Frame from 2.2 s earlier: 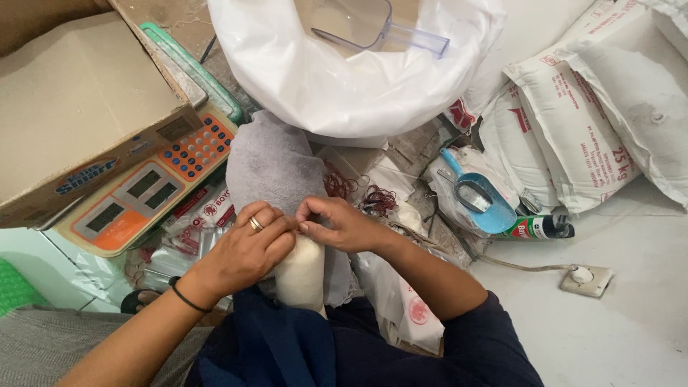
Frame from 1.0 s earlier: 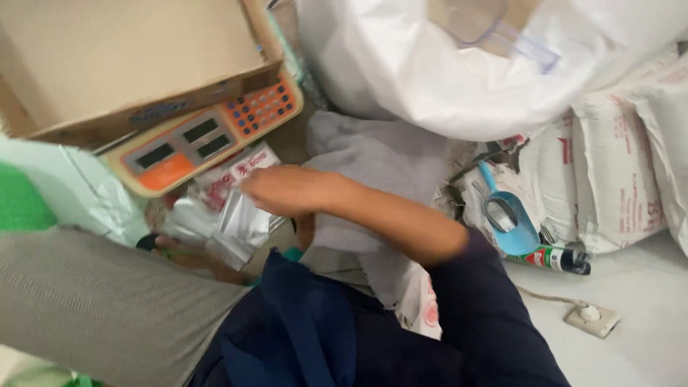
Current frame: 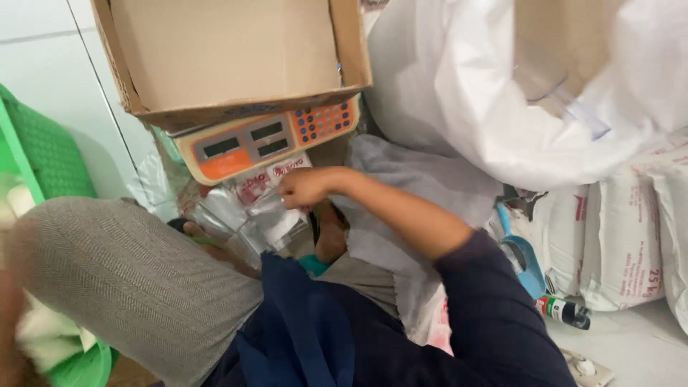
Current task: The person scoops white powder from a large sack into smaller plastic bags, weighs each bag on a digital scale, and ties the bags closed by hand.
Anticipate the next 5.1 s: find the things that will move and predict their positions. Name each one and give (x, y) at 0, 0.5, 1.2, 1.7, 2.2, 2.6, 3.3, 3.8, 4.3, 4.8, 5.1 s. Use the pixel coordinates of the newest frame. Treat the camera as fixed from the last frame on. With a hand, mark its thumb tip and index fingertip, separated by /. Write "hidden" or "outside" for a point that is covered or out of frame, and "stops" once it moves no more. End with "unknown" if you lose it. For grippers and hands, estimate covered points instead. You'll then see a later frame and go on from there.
small clear plastic bag: (274, 217) (339, 185) (334, 182) (359, 169) (350, 189) (382, 183) (261, 152) outside (502, 29) (526, 18) (543, 11)
clear plastic scoop: (553, 88) (553, 88) (553, 88) (553, 88) (553, 88) (553, 88) (535, 105) (582, 59) (626, 44) outside (633, 58)
left hand: (81, 231)/(54, 230) (316, 179)/(301, 197) (300, 155)/(321, 156) (309, 164)/(309, 162) (335, 182)/(324, 180) (352, 200)/(367, 199) (228, 143)/(256, 116) outside (520, 20)/(525, 7) (532, 32)/(540, 2) (540, 13)/outside
right hand: (290, 203)/(301, 202) (382, 166)/(382, 161) (354, 186)/(341, 163) (410, 165)/(400, 159) (369, 190)/(373, 190) (416, 203)/(423, 209) (561, 91)/(560, 104) (582, 98)/(572, 85) (647, 75)/(640, 66) (613, 30)/(663, 16) (580, 70)/(569, 70)

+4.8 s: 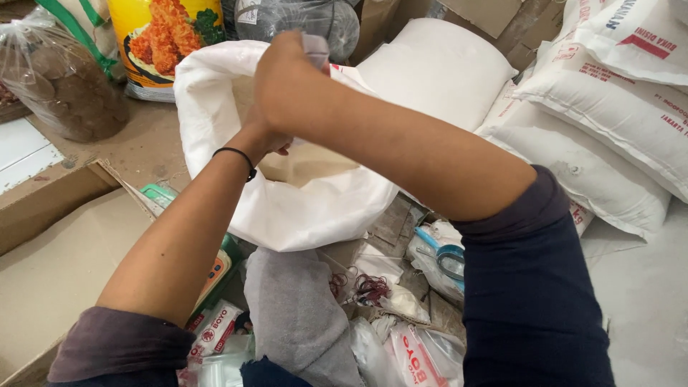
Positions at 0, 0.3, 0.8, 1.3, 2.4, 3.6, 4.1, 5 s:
small clear plastic bag: (272, 135) (273, 127) (276, 136) (271, 142) (270, 138) (137, 161) (130, 231) (135, 224)
clear plastic scoop: (314, 52) (355, 111) (326, 119) (302, 119) (313, 163) (313, 163) (313, 163) (319, 150)
left hand: (283, 138)/(281, 117) (267, 132)/(265, 106) (266, 137)/(264, 110) (271, 143)/(276, 115) (257, 110)/(259, 111) (95, 221)/(70, 200) (80, 283)/(79, 262) outside
right hand: (283, 131)/(306, 105) (334, 136)/(331, 139) (364, 138)/(352, 126) (346, 105)/(343, 120) (289, 148)/(286, 129) (121, 109)/(131, 119) (121, 230)/(121, 209) (353, 151)/(333, 147)

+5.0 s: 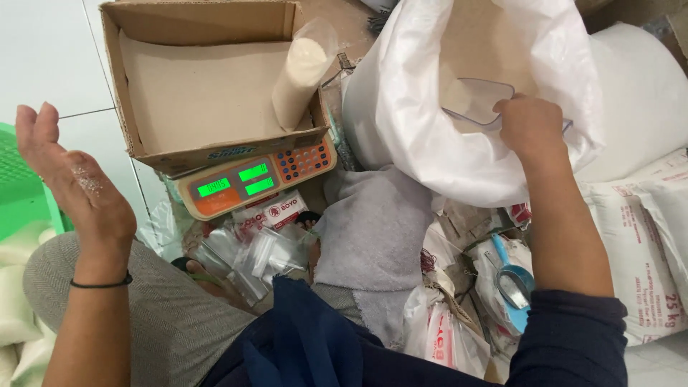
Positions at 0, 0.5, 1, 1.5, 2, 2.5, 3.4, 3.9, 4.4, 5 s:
clear plastic scoop: (486, 105) (503, 78) (385, 28) (382, 32) (386, 31) (383, 27) (380, 24) (379, 35) (380, 41) (477, 60)
left hand: (74, 157)/(48, 108) (42, 179)/(48, 176) (26, 180)/outside (27, 182)/outside (25, 182)/outside (29, 182)/outside (29, 181)/(2, 156) (30, 181)/(1, 156) (31, 180)/(4, 155) (49, 171)/(23, 141)
right hand: (515, 126)/(492, 111) (536, 117)/(525, 101) (460, 59)/(424, 42) (434, 59)/(415, 42) (443, 57)/(422, 40) (453, 55)/(418, 40) (438, 51)/(416, 34) (434, 58)/(413, 47) (436, 71)/(414, 55) (513, 94)/(506, 68)

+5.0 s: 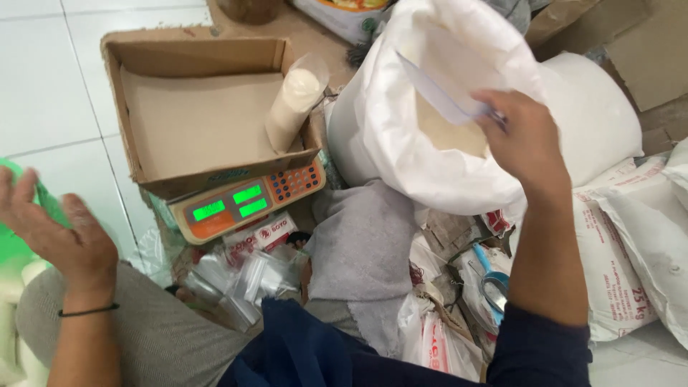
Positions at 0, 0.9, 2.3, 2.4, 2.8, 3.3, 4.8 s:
small clear plastic bag: (294, 105) (272, 105) (378, 184) (387, 186) (371, 194) (386, 196) (383, 207)
clear plastic scoop: (449, 88) (462, 134) stops
left hand: (64, 199)/(37, 172) (251, 70)/(248, 75) (325, 172)/(351, 164) (345, 184)/(337, 160) (376, 223)/(342, 164) (367, 211)/(358, 195) (375, 211)/(382, 168)
right hand: (482, 116)/(474, 94) (283, 98)/(287, 99) (417, 203)/(412, 211) (409, 196)/(402, 205) (409, 202)/(405, 213) (411, 203)/(410, 201) (385, 200)/(387, 198)

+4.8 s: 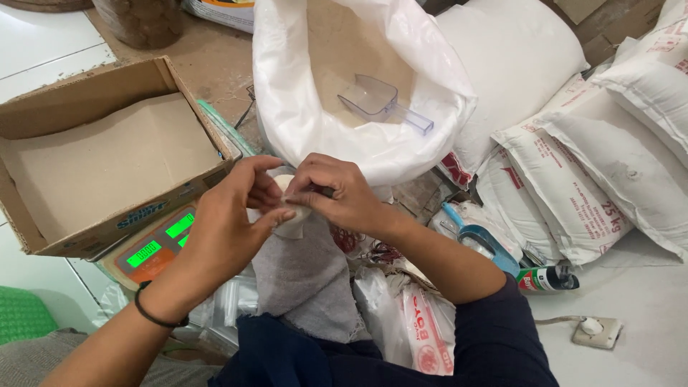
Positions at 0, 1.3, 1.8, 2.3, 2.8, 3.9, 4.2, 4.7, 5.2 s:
small clear plastic bag: (288, 206) (277, 204) (280, 209) (283, 218) (274, 213) (281, 217) (292, 223) (282, 214) (360, 268)
red rubber band: hidden hidden hidden hidden hidden (359, 222) (314, 199) (304, 180) hidden
left hand: (285, 212)/(278, 167) (262, 208)/(275, 204) (266, 211)/(275, 206) (266, 213)/(276, 211) (261, 220)/(265, 215) (271, 214)/(276, 214) (283, 227)/(293, 229) (266, 187)/(272, 192) (326, 183)/(332, 184)
right hand: (285, 199)/(287, 197) (325, 229)/(328, 227) (336, 219)/(336, 211) (357, 222)/(358, 223) (324, 229)/(324, 229) (359, 223)/(357, 222) (314, 200)/(311, 194) (320, 173)/(322, 174) (321, 153)/(317, 141)

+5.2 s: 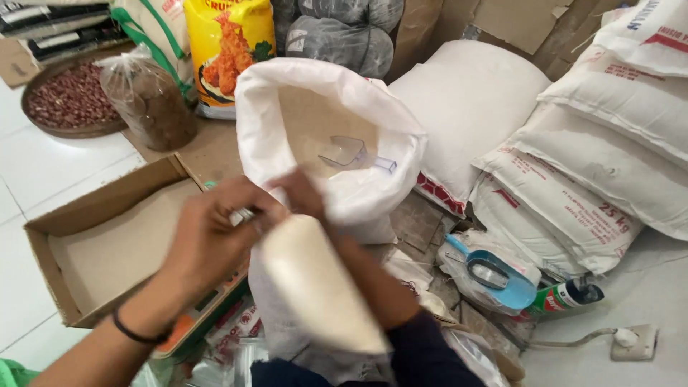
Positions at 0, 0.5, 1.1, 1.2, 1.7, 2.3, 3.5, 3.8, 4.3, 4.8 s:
small clear plastic bag: (315, 282) (271, 281) (237, 214) (254, 191) (277, 208) (306, 343) stops
red rubber band: hidden hidden hidden (243, 255) (257, 263) (297, 304) stops
left hand: (279, 217)/(280, 216) (247, 201)/(240, 201) (236, 216)/(244, 222) (239, 231)/(251, 233) (241, 243)/(253, 245) (294, 301)/(294, 303) (303, 318)/(298, 317) (302, 323)/(298, 317) (298, 310)/(294, 309) (299, 309)/(296, 311)
right hand: (285, 198)/(282, 191) (290, 222)/(283, 217) (270, 233)/(264, 232) (251, 262)/(253, 270) (257, 269)/(258, 278) (309, 301)/(301, 302) (310, 307)/(304, 306) (304, 308)/(298, 302) (304, 310)/(302, 309) (304, 302)/(300, 301)

